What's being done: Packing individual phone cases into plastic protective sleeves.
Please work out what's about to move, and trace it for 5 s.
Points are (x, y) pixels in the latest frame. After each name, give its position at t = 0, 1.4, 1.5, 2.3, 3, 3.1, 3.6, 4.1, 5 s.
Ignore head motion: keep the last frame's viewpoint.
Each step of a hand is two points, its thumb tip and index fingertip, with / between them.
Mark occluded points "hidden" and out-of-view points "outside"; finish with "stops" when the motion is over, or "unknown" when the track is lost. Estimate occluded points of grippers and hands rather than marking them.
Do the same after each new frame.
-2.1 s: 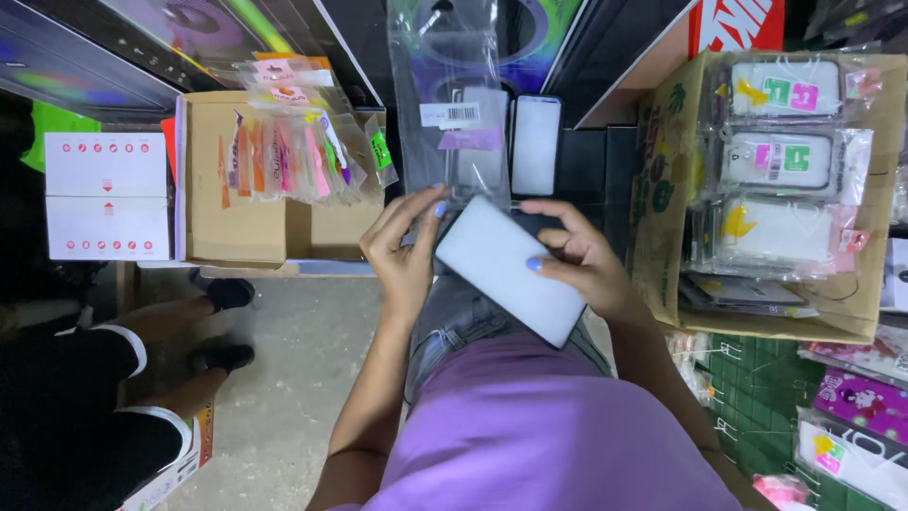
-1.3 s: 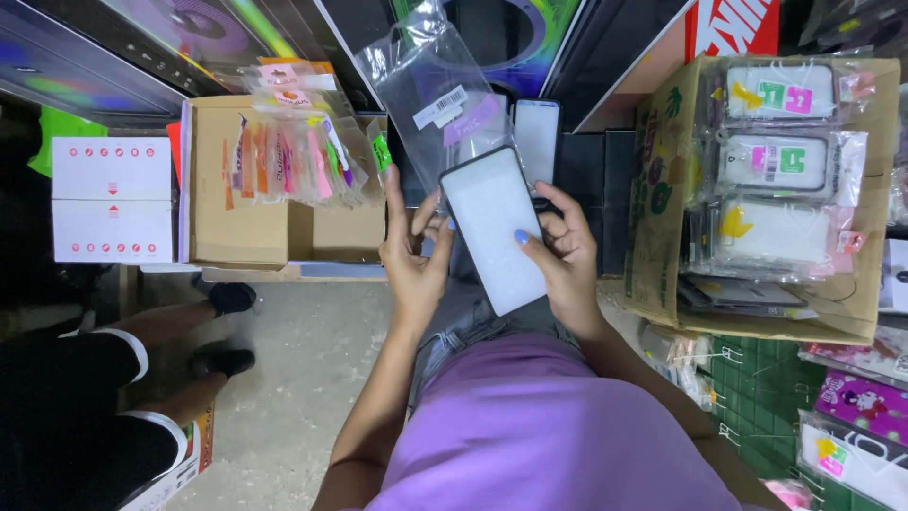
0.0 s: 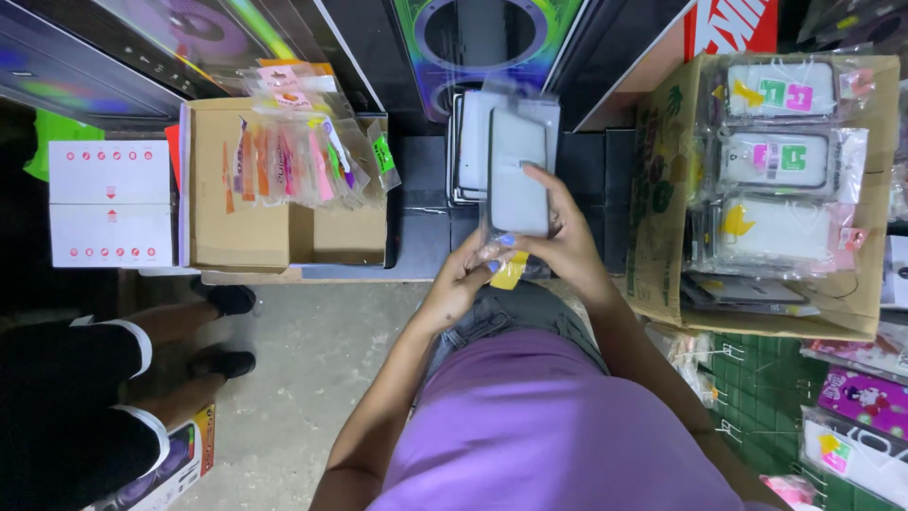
black-rimmed phone case with white insert: (519, 173) (575, 163) (603, 166) (797, 277) (735, 298) stops
clear sleeve with barcode and purple label: (519, 170) (570, 149) (600, 150) (797, 277) (735, 298) stops
clear sleeve with teal hang tab: hidden hidden hidden hidden hidden hidden (399, 200) (461, 133) (358, 135)
left hand: (497, 267)/(495, 216) (518, 243)/(500, 193) (519, 242)/(496, 186) (497, 229)/(464, 169) (413, 197)/(393, 163) (409, 196)/(379, 162) (353, 198)/(339, 187) (471, 250)/(467, 187) (402, 245)/(387, 191)
right hand: (508, 244)/(525, 174) (530, 240)/(567, 167) (541, 238)/(565, 169) (759, 272)/(819, 273) (517, 207)/(515, 182) (493, 221)/(485, 198) (462, 220)/(476, 145) (490, 182)/(484, 167) (438, 183)/(479, 130)

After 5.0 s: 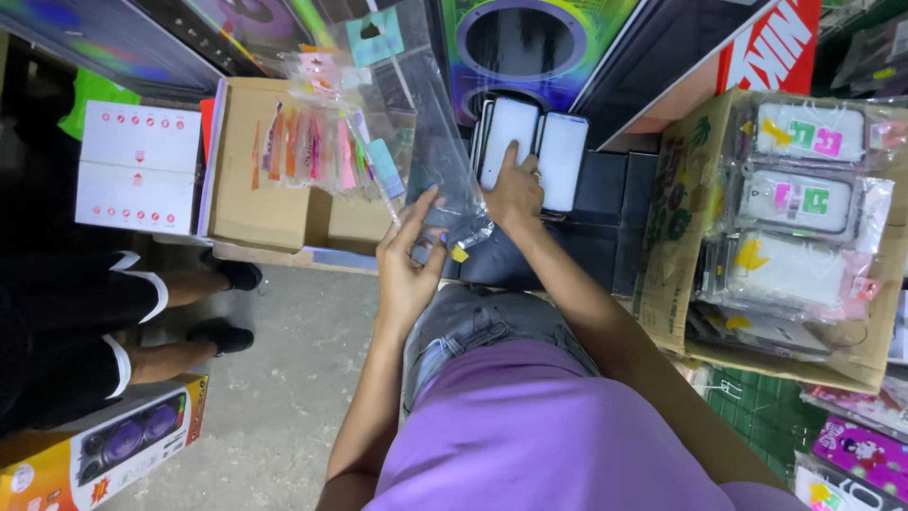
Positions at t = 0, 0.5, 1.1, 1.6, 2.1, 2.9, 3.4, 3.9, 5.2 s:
phone case with multicolored dark rim: (508, 143) (518, 137) (503, 236) (500, 204) (494, 211) (508, 224) (569, 186) (558, 188) (825, 305)
clear sleeve with teal hang tab: (411, 128) (393, 137) (410, 129) (447, 134) (457, 113) (506, 131) (579, 159) (563, 168) (844, 307)
left hand: (437, 242)/(432, 187) (432, 221)/(430, 189) (434, 196)/(441, 179) (494, 231)/(506, 216) (480, 245)/(376, 178) (469, 279)/(456, 209) (517, 311)/(515, 230) (521, 274)/(523, 264) (522, 220)/(523, 183)
right hand: (471, 185)/(518, 138) (521, 186)/(542, 133) (532, 309)/(518, 239) (499, 269)/(535, 197) (513, 298)/(540, 215) (519, 337)/(566, 271) (567, 314)/(587, 232) (626, 302)/(569, 244) (780, 312)/(836, 307)

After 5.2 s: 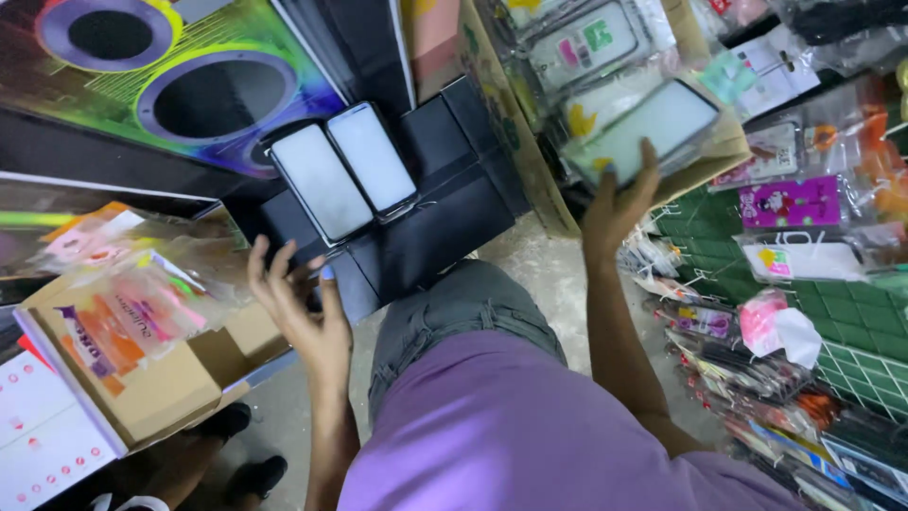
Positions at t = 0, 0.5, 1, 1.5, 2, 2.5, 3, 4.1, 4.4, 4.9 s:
phone case with multicolored dark rim: (648, 133) (638, 179) stops
clear sleeve with teal hang tab: (663, 125) (648, 173) stops
black-rimmed phone case with white insert: (321, 183) (321, 183) (321, 183) (315, 195) (303, 197) (339, 218) (352, 235) (319, 193) (350, 164) (384, 305)
clear sleeve with small white sticker: hidden hidden hidden hidden hidden hidden (154, 305) (268, 242) (205, 244) (233, 261)
left hand: (322, 270)/(292, 242) (317, 277)/(287, 250) (324, 250)/(300, 236) (320, 230)/(294, 227) (308, 229)/(280, 232) (242, 297)/(215, 299) (177, 321)/(155, 320) (326, 326)/(252, 289) (283, 328)/(253, 290) (278, 314)/(271, 292)
right hand: (609, 172)/(642, 141) (561, 153)/(597, 127) (359, 262)/(336, 221) (361, 266)/(338, 232) (350, 257)/(330, 222) (335, 241)/(334, 202) (350, 254)/(347, 221) (329, 214)/(304, 192) (351, 184)/(330, 154) (383, 303)/(347, 251)

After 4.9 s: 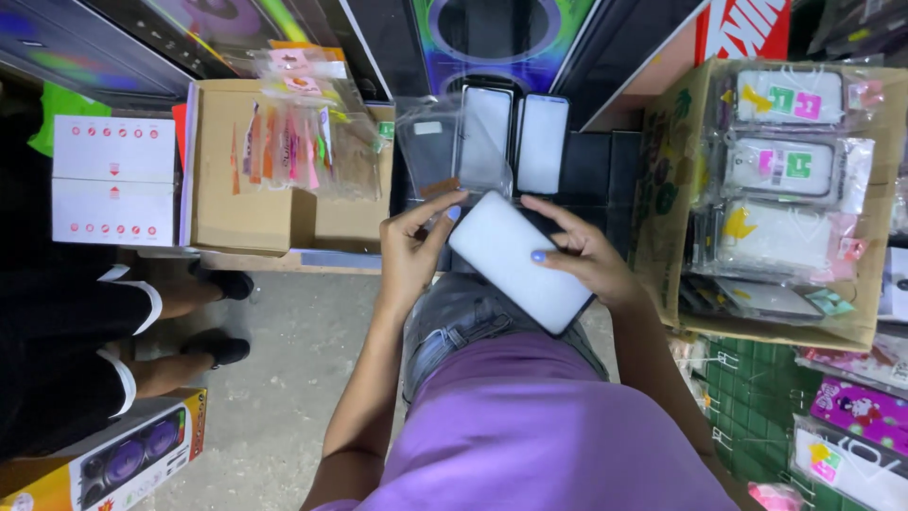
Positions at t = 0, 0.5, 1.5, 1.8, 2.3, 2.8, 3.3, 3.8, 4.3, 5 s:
black-rimmed phone case with white insert: (521, 264) (522, 257) (508, 248) (487, 227) (525, 175) (546, 168) (562, 191) (680, 197) (880, 307) (782, 289)
clear sleeve with small white sticker: (451, 149) (470, 165) (464, 174) (450, 164) (527, 161) (544, 158) (566, 177) (695, 182) (891, 307) (788, 290)
left hand: (452, 214)/(459, 192) (456, 220)/(469, 182) (478, 251)/(484, 216) (452, 236)/(452, 198) (475, 268)/(502, 236) (512, 309)/(506, 219) (522, 245)/(528, 235) (598, 255)/(590, 202) (656, 250)/(670, 198) (492, 191)/(474, 158)
right hand: (534, 261)/(527, 200) (532, 252)/(522, 205) (510, 243)/(534, 197) (511, 306)/(511, 214) (506, 267)/(525, 189) (563, 225)/(553, 199) (555, 276)/(556, 221) (618, 259)/(700, 193) (797, 312)/(839, 301) (773, 252)/(789, 240)

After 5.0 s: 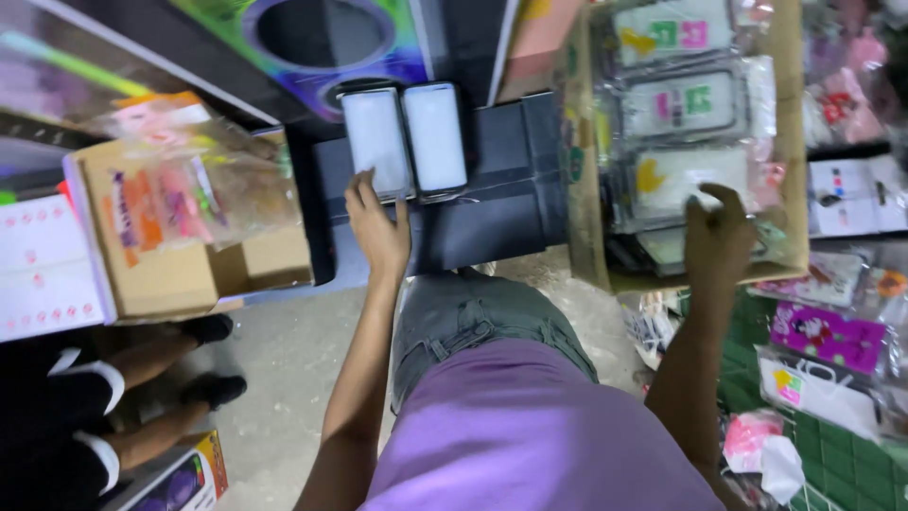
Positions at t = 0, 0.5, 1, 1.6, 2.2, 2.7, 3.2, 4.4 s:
black-rimmed phone case with white insert: (695, 244) (667, 275) stops
clear sleeve with small white sticker: (701, 244) (672, 274) stops
dark phone case with bluish insert and red tab: (377, 142) (393, 151) (396, 155) (405, 173) (417, 167) (414, 187) (390, 198) (417, 117)
clear printed sleeve with pink hang tab: hidden hidden hidden hidden hidden (230, 197) (285, 219) (354, 159)
left hand: (399, 197)/(368, 169) (393, 185)/(362, 167) (367, 183)/(365, 172) (368, 200)/(371, 189) (280, 218)/(248, 211) (223, 212)/(210, 198) (200, 188)/(205, 166) (394, 256)/(367, 252)
right hand: (691, 205)/(704, 190) (441, 218)/(439, 173) (445, 210)/(443, 178) (425, 176)/(424, 157) (423, 186)/(418, 160) (420, 202)/(413, 185) (408, 211)/(387, 184) (423, 148)/(392, 128)

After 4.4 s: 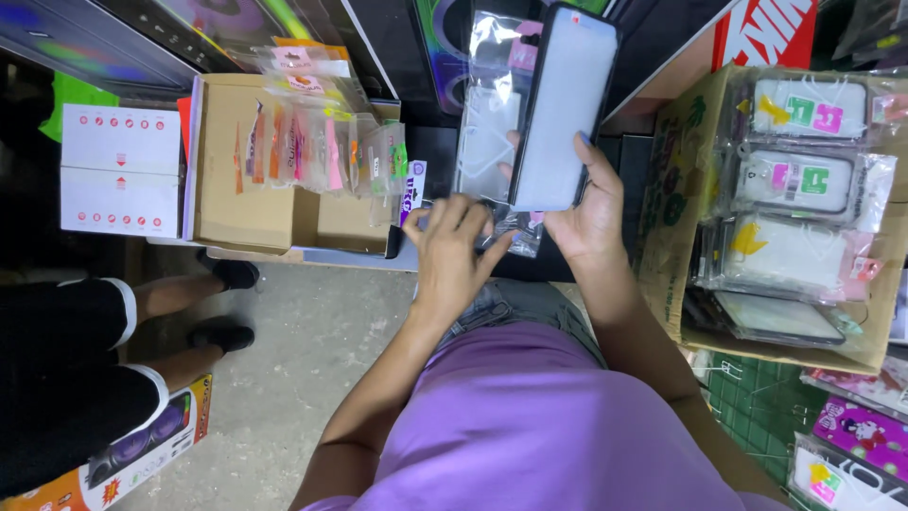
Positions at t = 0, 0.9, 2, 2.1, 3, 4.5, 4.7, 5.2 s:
dark phone case with bluish insert and red tab: (563, 109) (590, 99) (600, 131) (530, 206) (529, 238) (500, 206) (531, 170) (557, 161)
clear printed sleeve with pink hang tab: (504, 135) (528, 133) (479, 109) (459, 110) (476, 158) (486, 150) (532, 156) (552, 160)
left hand: (513, 238)/(488, 228) (507, 246)/(502, 246) (458, 215)/(471, 174) (455, 207)/(460, 174) (472, 207)/(479, 198) (473, 247)/(490, 215) (487, 265)/(513, 237) (514, 285)/(479, 187)
right hand: (582, 139)/(544, 114) (607, 126)/(583, 109) (617, 156)/(595, 143) (561, 213)/(540, 175) (550, 243)/(554, 199) (498, 277)/(531, 194) (514, 240)/(550, 179) (588, 214)/(563, 193)

